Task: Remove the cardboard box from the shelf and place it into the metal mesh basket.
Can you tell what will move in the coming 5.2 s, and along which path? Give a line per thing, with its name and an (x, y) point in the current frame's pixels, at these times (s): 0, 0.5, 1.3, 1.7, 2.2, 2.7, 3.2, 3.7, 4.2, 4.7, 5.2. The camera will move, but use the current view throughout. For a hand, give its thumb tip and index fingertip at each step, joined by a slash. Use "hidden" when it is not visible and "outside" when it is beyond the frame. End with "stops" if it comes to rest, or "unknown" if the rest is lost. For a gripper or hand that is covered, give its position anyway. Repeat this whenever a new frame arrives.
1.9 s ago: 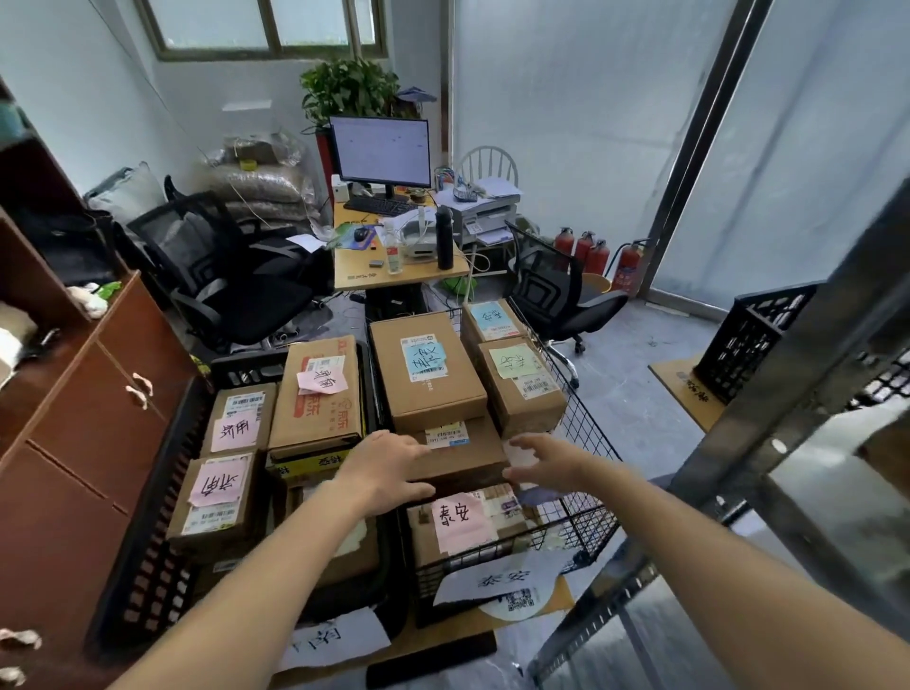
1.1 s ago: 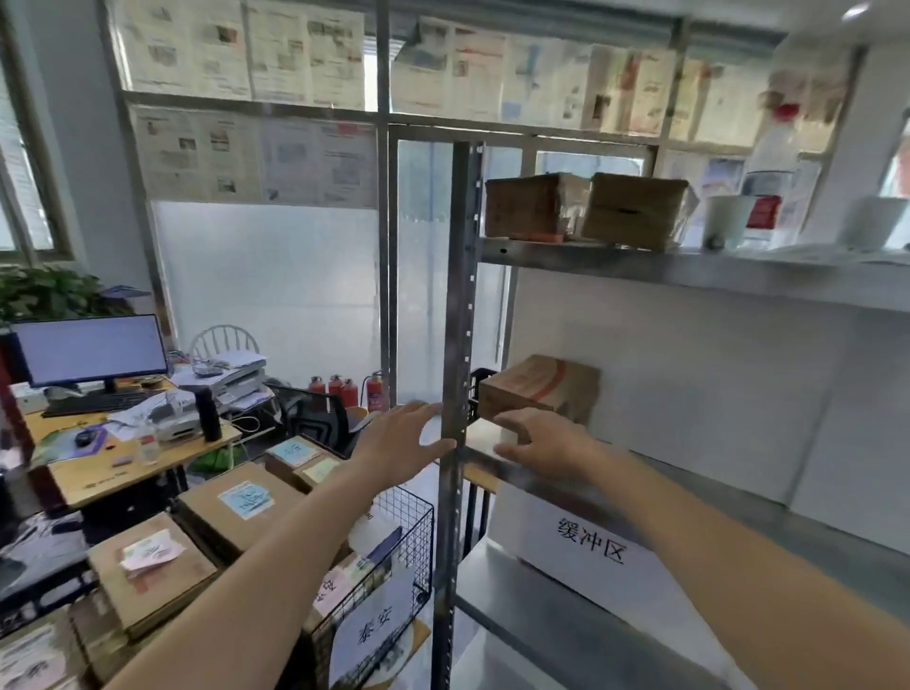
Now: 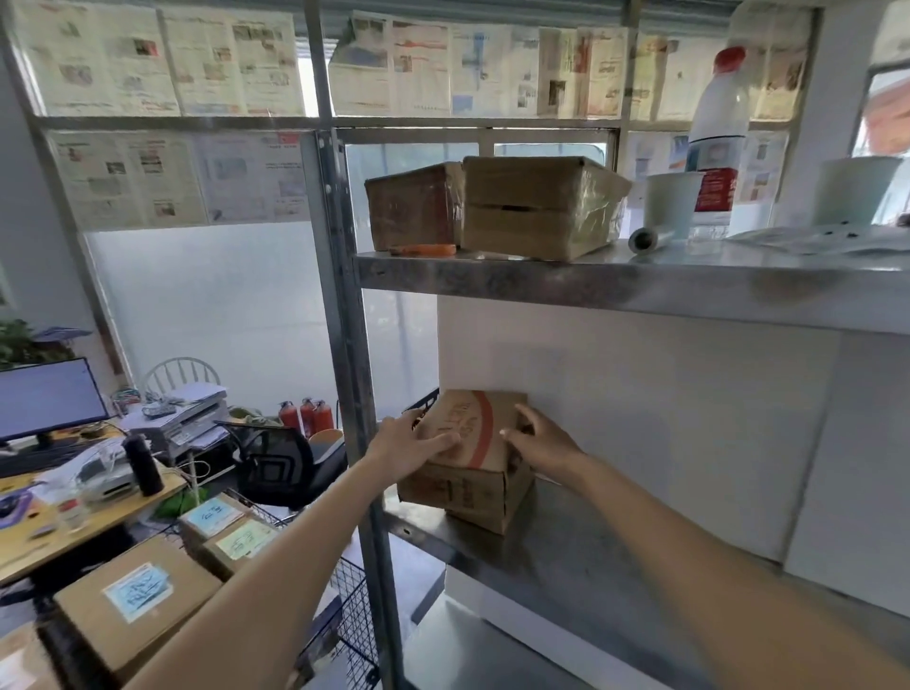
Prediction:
cardboard box with red stripe: (468, 452) (470, 453) (196, 636) outside outside outside (100, 583) (163, 566) (212, 646) (198, 676) (199, 671)
left hand: (458, 434)/(423, 414) (469, 451)/(442, 441) outside/(134, 631) outside outside outside (36, 634)/outside (114, 586)/(93, 569) (140, 689)/(124, 669) outside outside/(123, 687)
right hand: (496, 429)/(514, 403) (499, 439)/(507, 411) outside/(297, 542) outside/(63, 612) (75, 681)/(65, 574) outside/(123, 567) (159, 554)/(171, 510) (204, 541)/(213, 513) (247, 617)/(249, 594) (225, 644)/(231, 623) (225, 646)/(233, 622)

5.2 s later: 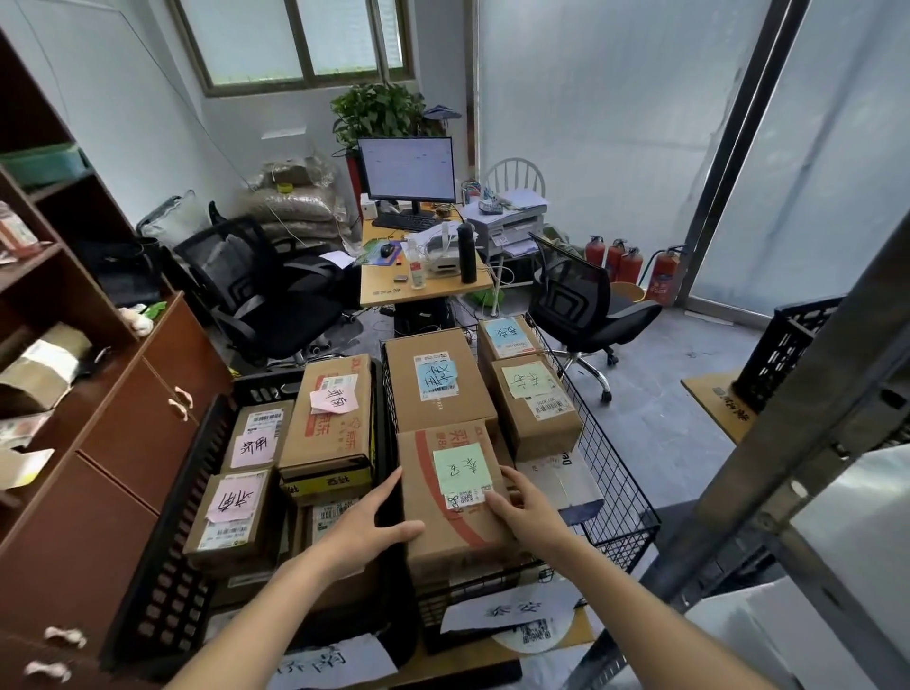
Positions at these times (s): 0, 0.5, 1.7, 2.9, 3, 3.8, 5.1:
small plain cardboard box: outside outside outside outside outside (186, 482) (504, 422)
left hand: (428, 524)/(401, 465) (425, 491)/(407, 435) outside unknown
right hand: (484, 492)/(497, 466) (491, 480)/(513, 436) outside unknown

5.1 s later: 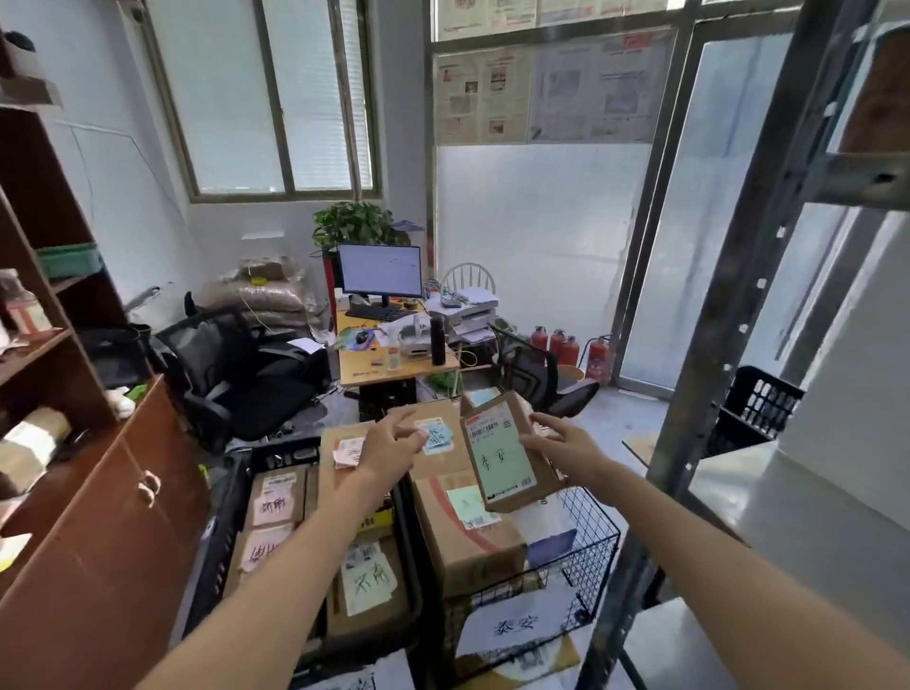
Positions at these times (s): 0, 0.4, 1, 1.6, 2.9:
small plain cardboard box: (509, 451) (537, 468) (565, 476) (544, 506) (559, 542)
left hand: (426, 429)/(416, 407) (482, 443)/(479, 425) (549, 470)/(545, 458) (538, 491)/(539, 480) (551, 534)/(554, 522)
right hand: (521, 437)/(530, 415) (549, 458)/(564, 446) (581, 478)/(596, 482) (591, 479)/(600, 491) (586, 478)/(590, 500)

